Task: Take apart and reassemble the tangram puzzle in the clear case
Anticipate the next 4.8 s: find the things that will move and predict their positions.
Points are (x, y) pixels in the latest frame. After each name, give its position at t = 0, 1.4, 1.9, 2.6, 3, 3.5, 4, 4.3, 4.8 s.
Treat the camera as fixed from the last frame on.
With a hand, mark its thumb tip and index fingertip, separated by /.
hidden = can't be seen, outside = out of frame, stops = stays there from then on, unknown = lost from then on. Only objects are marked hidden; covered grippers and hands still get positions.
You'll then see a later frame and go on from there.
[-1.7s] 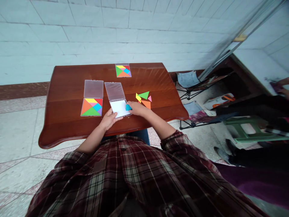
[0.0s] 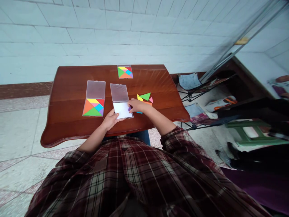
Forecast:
small purple triangle piece: (130, 108) (138, 116) stops
large orange triangle piece: (149, 104) (149, 104) (149, 105) (150, 102) (148, 101) (150, 104) (152, 104) (153, 106) (154, 107)
left hand: (120, 113)/(120, 108) (118, 114)/(115, 111) (116, 117)/(114, 111) (117, 114)/(117, 106) (118, 114)/(118, 107) stops
right hand: (130, 113)/(129, 108) (140, 115)/(140, 114) (152, 108)/(154, 104) (155, 108)/(154, 103) (146, 104)/(150, 98) (150, 107)/(150, 103) (151, 107)/(153, 102) (153, 109)/(153, 105) (154, 109)/(154, 105)

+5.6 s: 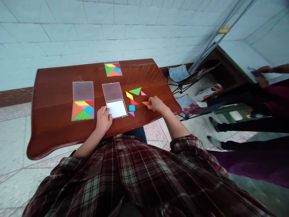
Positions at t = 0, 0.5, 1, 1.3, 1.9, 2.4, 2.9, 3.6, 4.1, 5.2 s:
large orange triangle piece: (147, 104) (150, 106) (145, 106) (126, 103) (118, 105) (121, 106) stops
yellow parallelogram piece: (130, 95) (130, 95) (130, 95) (130, 95) (130, 95) (130, 95) (130, 95) (130, 95) (129, 95) (124, 95)
right hand: (148, 107)/(149, 103) (149, 107)/(152, 102) (144, 104)/(147, 105) (126, 103)/(126, 101) (117, 106)/(117, 104) (121, 111)/(123, 109) (123, 109)/(124, 106) (137, 104)/(137, 103) (130, 98)/(131, 95) (129, 96)/(125, 95)

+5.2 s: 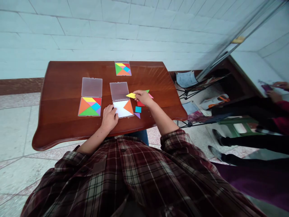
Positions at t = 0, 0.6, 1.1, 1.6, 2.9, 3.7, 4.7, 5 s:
yellow parallelogram piece: (131, 95) (122, 103) (120, 104) (121, 103) (124, 102) stops
large green triangle piece: (146, 92) (146, 92) (146, 92) (146, 92) (143, 93) (126, 109) (123, 112) (122, 112)
right hand: (136, 96)/(132, 95) (127, 102)/(123, 100) (121, 105)/(119, 103) (123, 103)/(120, 103) (145, 98)/(143, 92) (126, 107)/(126, 100) (130, 114)/(129, 114) (127, 110)/(125, 108)

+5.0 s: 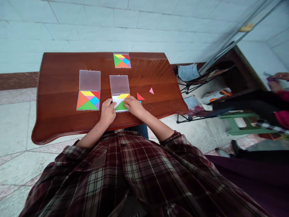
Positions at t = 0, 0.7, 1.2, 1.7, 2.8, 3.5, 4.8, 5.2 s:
small purple triangle piece: (138, 109) (138, 109) (138, 109) (137, 108) (127, 103) (118, 100) (116, 104) (115, 106)
left hand: (113, 108)/(117, 105) (112, 109)/(117, 105) (116, 107)/(117, 105) (115, 108)/(117, 105) (110, 106)/(114, 101) stops
right hand: (126, 104)/(124, 102) (126, 103)/(121, 103) (146, 102)/(144, 101) (138, 110)/(137, 107) (129, 105)/(130, 107) (121, 101)/(120, 103) (117, 106)/(116, 104) (117, 107)/(116, 106)

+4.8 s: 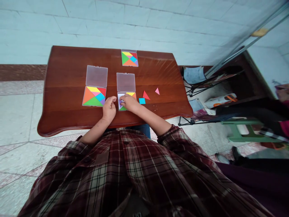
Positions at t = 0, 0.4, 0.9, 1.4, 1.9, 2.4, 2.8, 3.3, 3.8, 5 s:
small pink triangle piece: (157, 91) (157, 91) (157, 91) (157, 91) (157, 91) (156, 90) (155, 86) (155, 85) (127, 93) (124, 96)
right hand: (121, 103)/(120, 101) (121, 105)/(120, 104) (124, 102)/(121, 102) (139, 101)/(144, 98) (140, 102)/(144, 98) (156, 91)/(158, 90) (153, 86)/(158, 85) (155, 86)/(155, 87) (127, 93)/(129, 93) (125, 96)/(126, 95)

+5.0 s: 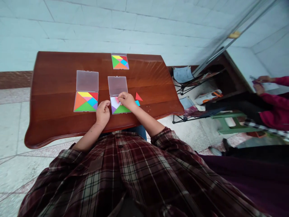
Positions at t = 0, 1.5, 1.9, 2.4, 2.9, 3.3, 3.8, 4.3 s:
small pink triangle piece: (117, 99) hidden hidden (144, 96) stops
medium red triangle piece: (138, 97) hidden (139, 92) (116, 101) (116, 99) (120, 97) (115, 99) (114, 101)
right hand: (119, 99)/(120, 98) (139, 98)/(138, 98) (142, 92)/(139, 92) (117, 99)/(119, 99) (119, 98)/(118, 97) (121, 96)/(118, 97) (120, 99)/(117, 101) (118, 100)/(116, 103)

